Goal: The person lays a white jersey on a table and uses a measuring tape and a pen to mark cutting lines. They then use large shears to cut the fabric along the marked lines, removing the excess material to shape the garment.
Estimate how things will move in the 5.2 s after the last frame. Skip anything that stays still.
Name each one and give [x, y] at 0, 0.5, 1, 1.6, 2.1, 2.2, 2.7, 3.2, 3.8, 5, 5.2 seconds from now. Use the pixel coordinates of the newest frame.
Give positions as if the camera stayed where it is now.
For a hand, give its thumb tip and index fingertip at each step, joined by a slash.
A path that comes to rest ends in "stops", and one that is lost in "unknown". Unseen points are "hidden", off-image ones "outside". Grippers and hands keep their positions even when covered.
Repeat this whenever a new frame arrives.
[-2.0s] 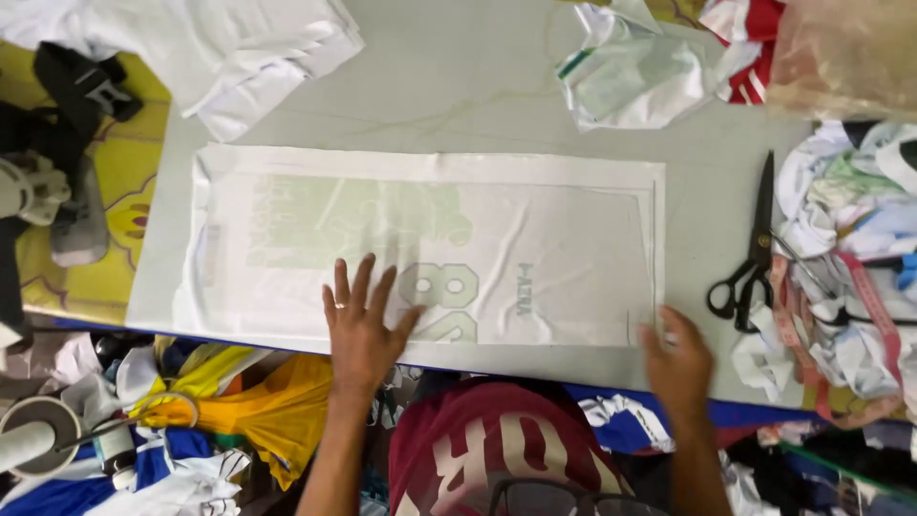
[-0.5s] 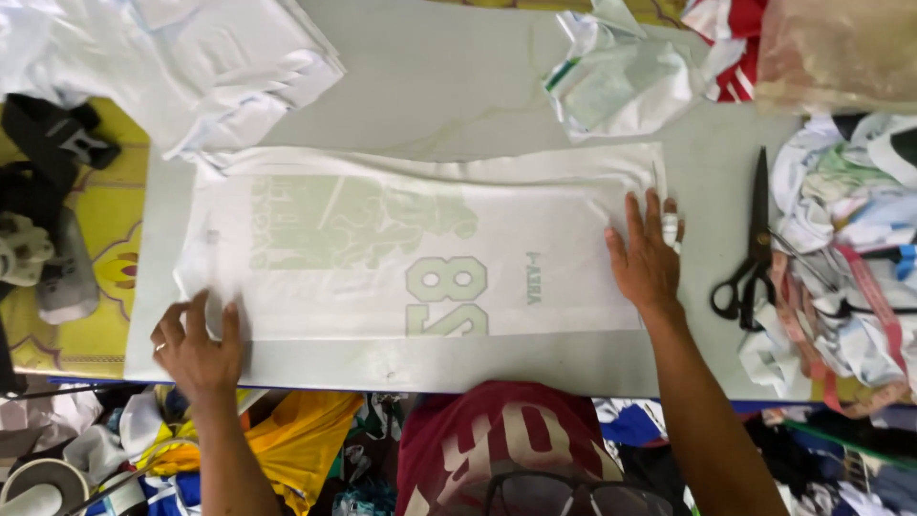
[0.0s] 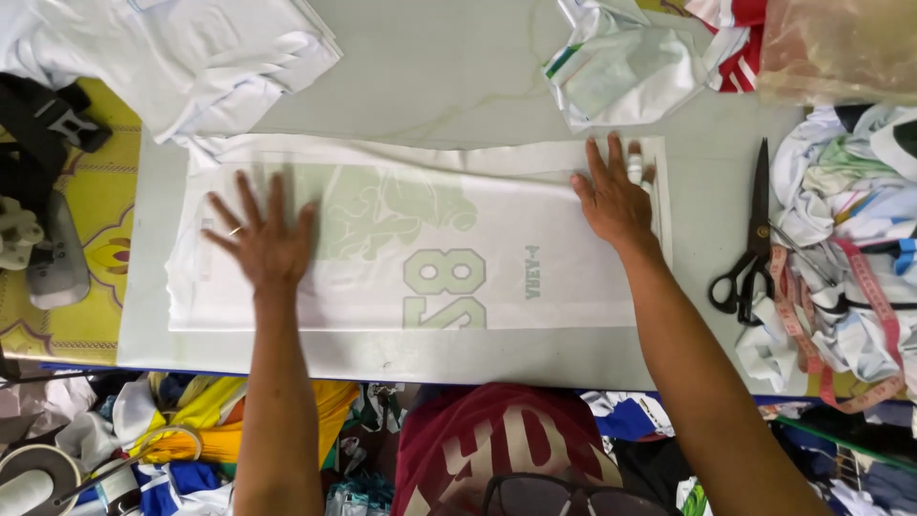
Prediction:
white jersey panel with green print and number 28: [423, 236] [429, 225] [446, 225] [432, 194] [435, 200] [438, 209] [443, 316] [456, 105] [446, 173] stops
pile of white fabric pieces: [186, 60] [186, 60] [164, 27] [167, 60] stops
white and green fabric offcut: [623, 72] [619, 44] outside [640, 24] stops
left hand: [307, 206]/[269, 180] [296, 112]/[265, 93] [260, 9]/outside [220, 120]/[203, 107] [202, 282]/[188, 284] [192, 299]/[190, 303] [82, 264]/[42, 256] [16, 123]/[28, 129] [199, 248]/[175, 242] [194, 269]/[180, 258] [193, 276]/[184, 259]
right hand: [580, 174]/[598, 141] [580, 102]/[591, 72] [606, 31]/[619, 3] [652, 125]/[672, 105] [660, 267]/[669, 272] [681, 280]/[691, 282] [800, 232]/[827, 218] outside [693, 254]/[708, 250] [678, 267]/[689, 259] [682, 269]/[689, 259]

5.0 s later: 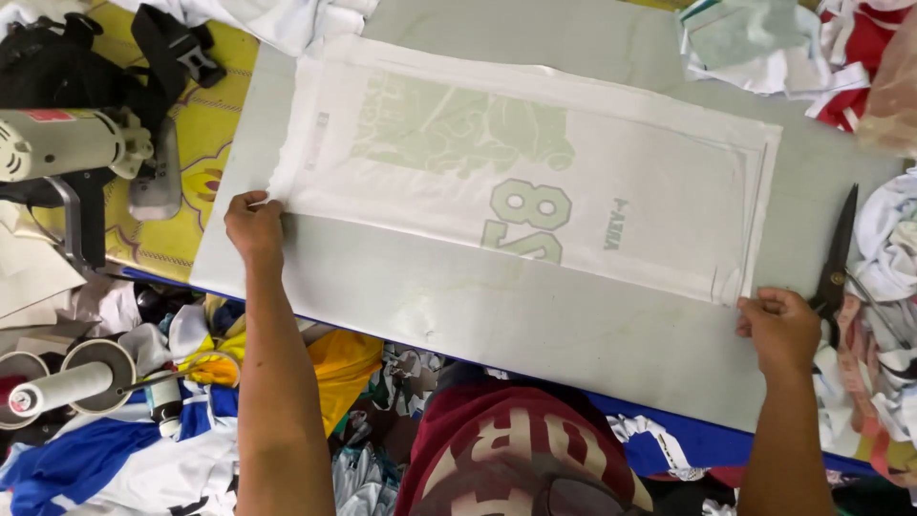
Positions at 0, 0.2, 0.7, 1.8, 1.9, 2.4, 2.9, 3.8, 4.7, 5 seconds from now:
white jersey panel with green print and number 28: [516, 165] [515, 165] [509, 170] [512, 175] [513, 171] [513, 171] [521, 155] [496, 253] [519, 217] [525, 184]
left hand: [274, 210]/[264, 198] [271, 216]/[265, 200] [328, 132]/[313, 117] [327, 66]/[322, 62] [323, 64]/[322, 63] [338, 70]/[334, 61] [323, 53]/[324, 44] [206, 377]/[214, 354] [178, 229]/[157, 216] [226, 102]/[213, 93]
right hand: [739, 299]/[752, 293] [742, 302]/[752, 293] [720, 205]/[737, 192] [761, 141]/[764, 145] [764, 134]/[764, 137] [773, 137]/[768, 138] [801, 131]/[792, 128] [848, 500]/[824, 474] [875, 318]/[886, 308] [839, 206]/[847, 204]

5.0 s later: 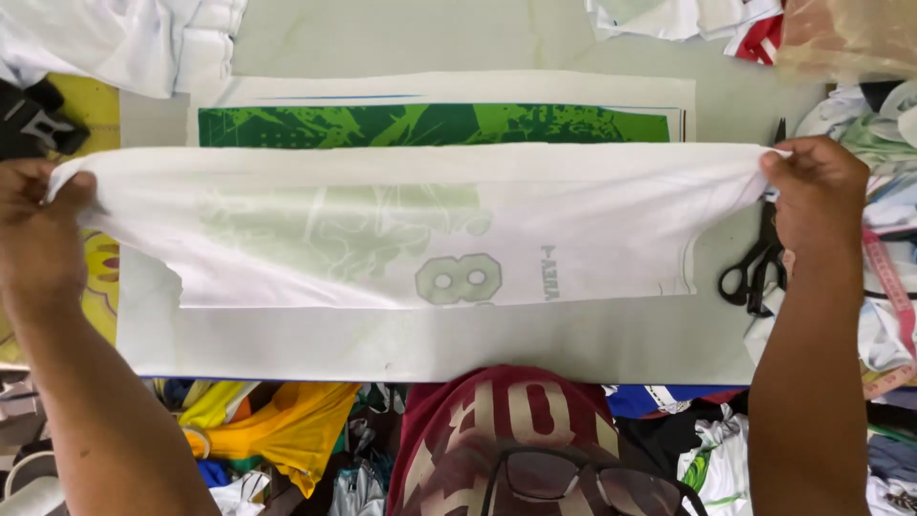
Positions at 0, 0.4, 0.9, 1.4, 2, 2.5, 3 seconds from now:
white jersey panel with green print and number 28: [444, 201] [435, 196] [437, 201] [435, 180] [451, 239] [440, 173] [430, 111]
left hand: [81, 181]/[60, 175] [149, 113]/[134, 109] [158, 108]/[138, 102] [193, 266]/[181, 269] [114, 282]/[81, 277] unknown
right hand: [767, 156]/[775, 153] [724, 104]/[729, 102] [716, 111]/[720, 102] [683, 255]/[693, 261] [786, 281]/[808, 270] unknown

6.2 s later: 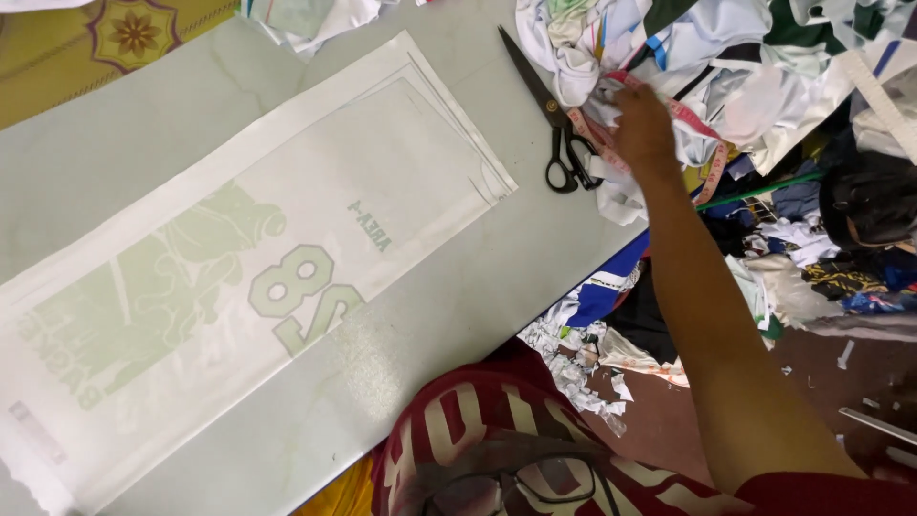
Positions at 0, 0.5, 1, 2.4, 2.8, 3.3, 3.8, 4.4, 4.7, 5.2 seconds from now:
pink measuring tape: [652, 136] [646, 138] outside [622, 29] [618, 84] [597, 106] [572, 163] [562, 171] [555, 168] [554, 186]
pen: hidden hidden hidden hidden [567, 251] [549, 244] [573, 146] [528, 96] [502, 83] [470, 84]
right hand: [620, 120]/[612, 98] [668, 85]/[661, 78] [742, 7]/[745, 52] [601, 168]/[546, 119] [549, 256]/[545, 250] [546, 247]/[544, 248] [577, 157]/[569, 131] [516, 106]/[507, 96] [478, 87]/[480, 89] [448, 87]/[447, 89]

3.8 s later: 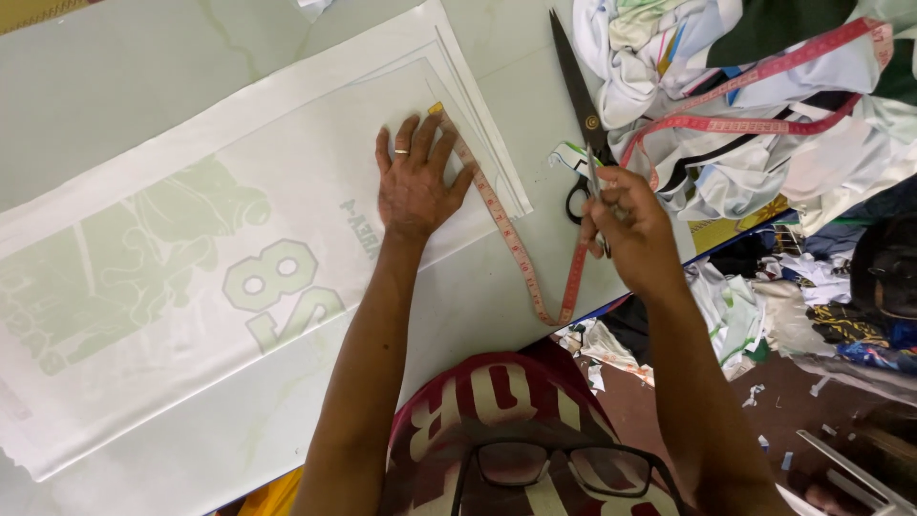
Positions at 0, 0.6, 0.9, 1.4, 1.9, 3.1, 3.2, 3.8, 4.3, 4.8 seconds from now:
pink measuring tape: [587, 236] [579, 245] [574, 251] [569, 271] [568, 272] [562, 282] [563, 282] [563, 284] [576, 254] [613, 210]
pen: [596, 193] [558, 125] [529, 103] [492, 95] [489, 92] [464, 91] [464, 91] [464, 92] [571, 147] [571, 230]
left hand: [472, 165]/[454, 133] [471, 164]/[452, 133] [465, 159]/[445, 129] [458, 156]/[442, 125] [458, 157]/[442, 125] [458, 156]/[440, 124] [458, 157]/[441, 125] [458, 157]/[440, 125] [469, 172]/[457, 139] [493, 232]/[502, 203]
right hand: [598, 209]/[596, 175] [540, 135]/[533, 117] [500, 104]/[503, 104] [464, 94]/[464, 94] [461, 93]/[461, 91] [440, 94]/[434, 92] [439, 96]/[433, 94] [440, 94]/[434, 92] [550, 138]/[546, 125] [553, 215]/[553, 203]

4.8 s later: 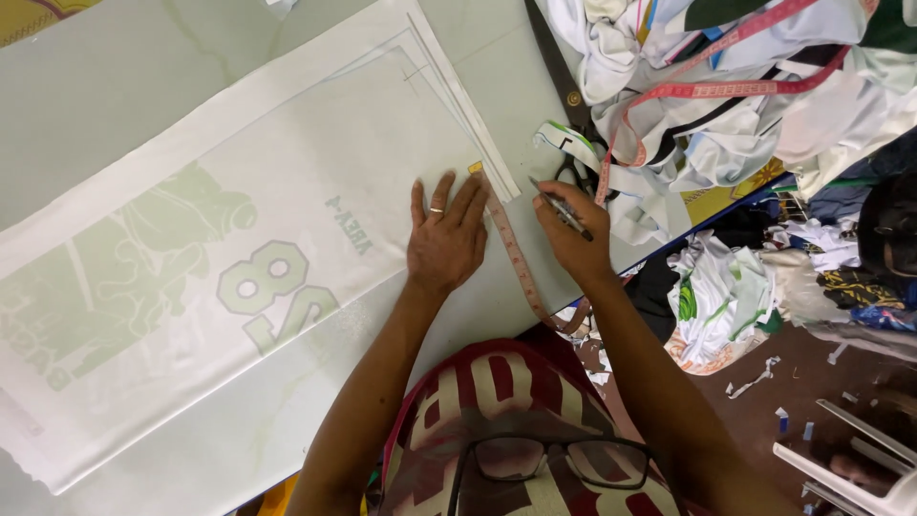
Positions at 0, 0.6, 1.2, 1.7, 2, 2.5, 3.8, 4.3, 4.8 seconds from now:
pink measuring tape: [602, 186] [602, 186] [601, 186] [601, 188] [600, 193] [597, 204] [596, 207] [597, 209] [593, 226]
pen: [560, 209] [555, 205] [554, 205] [550, 203] [547, 199] [538, 192] [518, 169] [518, 167] [504, 237]
right hand: [541, 196]/[540, 183] [533, 192]/[533, 181] [530, 193]/[531, 182] [527, 192]/[527, 181] [521, 188]/[523, 178] [514, 183]/[514, 172] [492, 160]/[491, 153] [493, 161]/[490, 153] [508, 237]/[514, 226]

